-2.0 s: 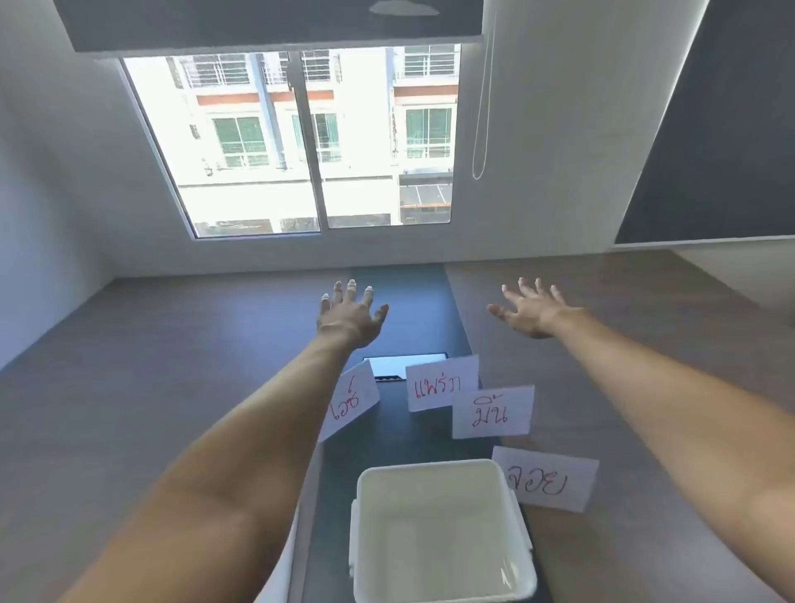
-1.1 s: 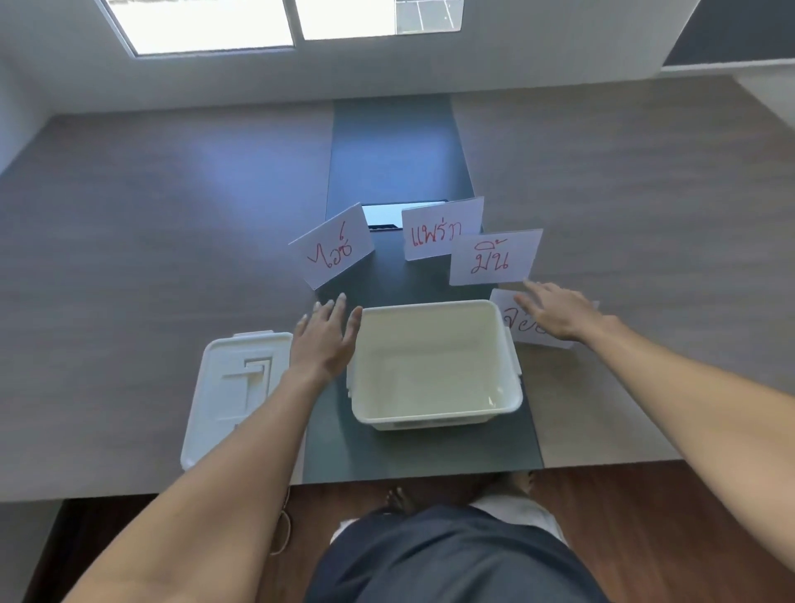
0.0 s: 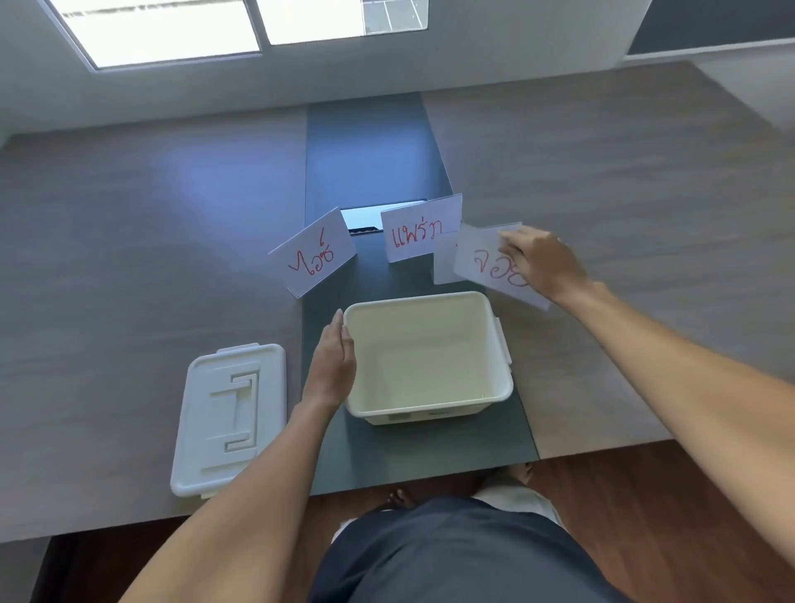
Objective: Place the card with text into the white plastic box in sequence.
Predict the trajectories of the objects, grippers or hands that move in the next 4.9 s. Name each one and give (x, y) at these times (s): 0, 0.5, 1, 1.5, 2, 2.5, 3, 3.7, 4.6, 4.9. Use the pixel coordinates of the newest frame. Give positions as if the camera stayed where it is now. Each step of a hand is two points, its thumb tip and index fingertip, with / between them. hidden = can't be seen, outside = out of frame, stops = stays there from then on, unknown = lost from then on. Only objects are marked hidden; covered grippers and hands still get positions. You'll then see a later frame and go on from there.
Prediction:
white card with red text จอย: (501, 266) (430, 273) (424, 374) (432, 384) stops
white card with red text มิ้น: (447, 259) (447, 259) (447, 259) (447, 259) (469, 249) (465, 246) (436, 232) (420, 370) (431, 370) (431, 370)
left hand: (344, 327)/(342, 310) (350, 337)/(345, 305) (351, 328)/(346, 299) (350, 326)/(346, 296) stops
right hand: (508, 245)/(503, 236) (433, 246)/(431, 228) (423, 357)/(415, 347) (440, 281)/(439, 292) (480, 249)/(488, 220) (483, 233)/(484, 236) (460, 222)/(454, 208) (445, 362)/(432, 361) (430, 212)/(431, 211) (426, 212)/(426, 191)

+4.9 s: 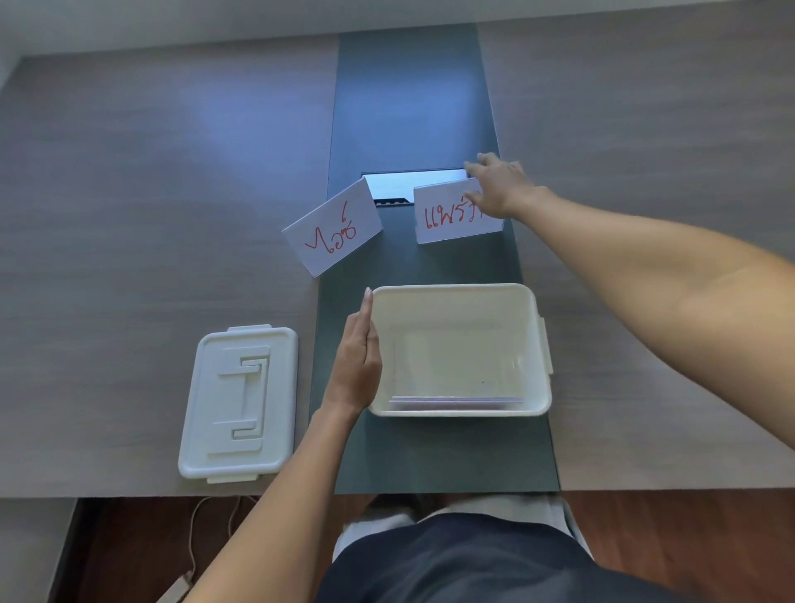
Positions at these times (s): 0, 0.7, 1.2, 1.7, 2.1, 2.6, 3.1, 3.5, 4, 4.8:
white card with red text แพร่วา: (456, 210) (465, 214) (468, 256) (450, 379) (452, 395) stops
white card with red text ไอซ์: (333, 228) (333, 228) (333, 228) (333, 228) (333, 228) (333, 228) (333, 228) (336, 240) (387, 220) (455, 292)
right hand: (467, 194)/(470, 166) (480, 190)/(480, 191) (498, 224)/(493, 220) (471, 359)/(466, 352) (471, 383)/(460, 379) (433, 238)/(428, 229) (368, 203)/(361, 170) (368, 211)/(349, 202) (414, 191)/(404, 197) (495, 277)/(488, 269)

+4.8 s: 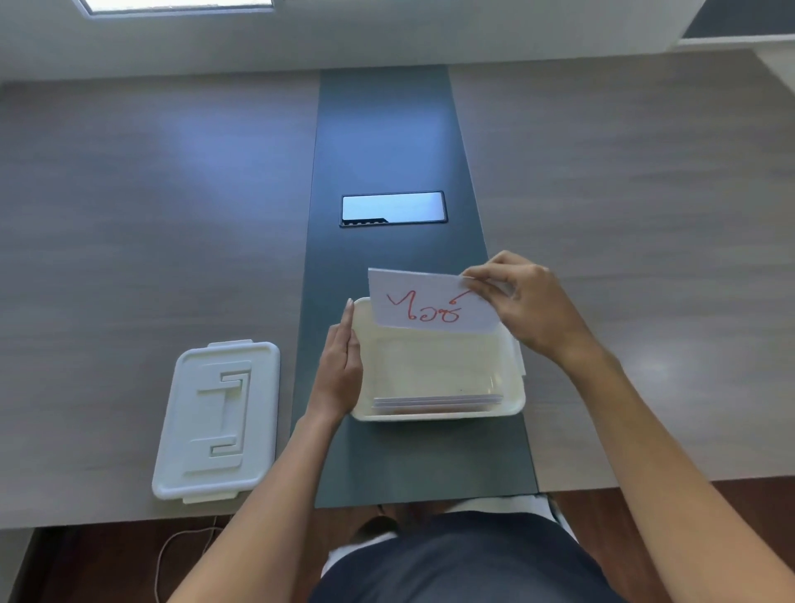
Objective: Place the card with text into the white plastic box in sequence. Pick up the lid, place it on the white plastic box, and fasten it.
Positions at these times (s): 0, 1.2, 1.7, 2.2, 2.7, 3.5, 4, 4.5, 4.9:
white card with red text ไอซ์: (432, 301) (440, 388) (440, 388) (440, 388) (440, 388) (440, 388) (440, 388) (440, 388) hidden
white plastic lid with handle: (219, 419) (219, 419) (219, 419) (219, 419) (220, 418) (236, 330) (362, 273) (430, 330) (433, 350)
left hand: (352, 335)/(351, 302) (359, 328)/(354, 299) (263, 356)/(245, 334) (174, 461)/(151, 462) (188, 486)/(177, 492) (171, 383)/(171, 395) (287, 289)/(278, 302) (356, 331)/(343, 340) (359, 348)/(346, 356)
right hand: (468, 282)/(461, 275) (412, 294)/(412, 275) (320, 293)/(321, 269) (229, 361)/(234, 341) (220, 363)/(238, 338) (294, 275)/(301, 283) (440, 234)/(446, 253) (517, 316)/(521, 331) (517, 336)/(522, 349)

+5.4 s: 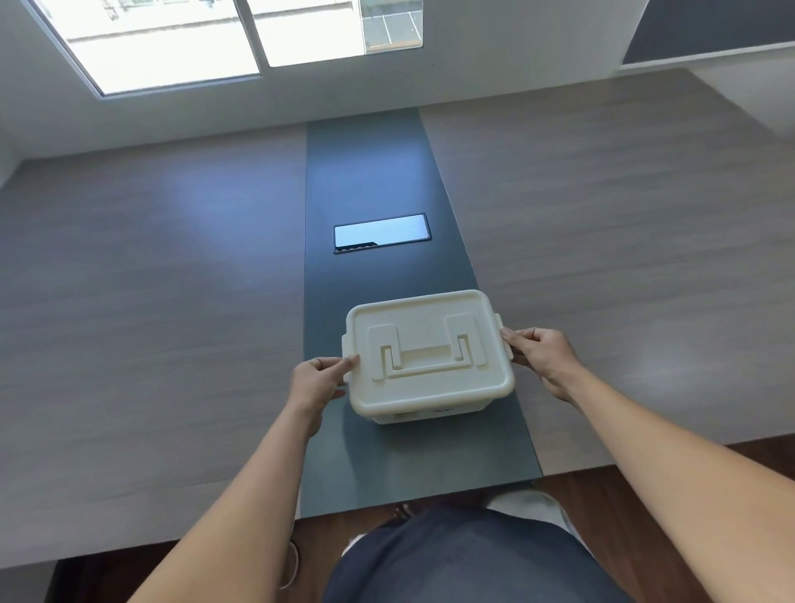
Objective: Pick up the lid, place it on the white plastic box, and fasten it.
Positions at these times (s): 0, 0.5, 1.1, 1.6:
white plastic lid with handle: (427, 352) (419, 343) (413, 339) (412, 338)
left hand: (357, 356)/(350, 365) (350, 345)/(343, 358) (348, 343)/(340, 343) (342, 339)/(340, 339)
right hand: (501, 332)/(504, 342) (491, 322)/(481, 335) (489, 320)/(488, 318) (478, 323)/(486, 313)

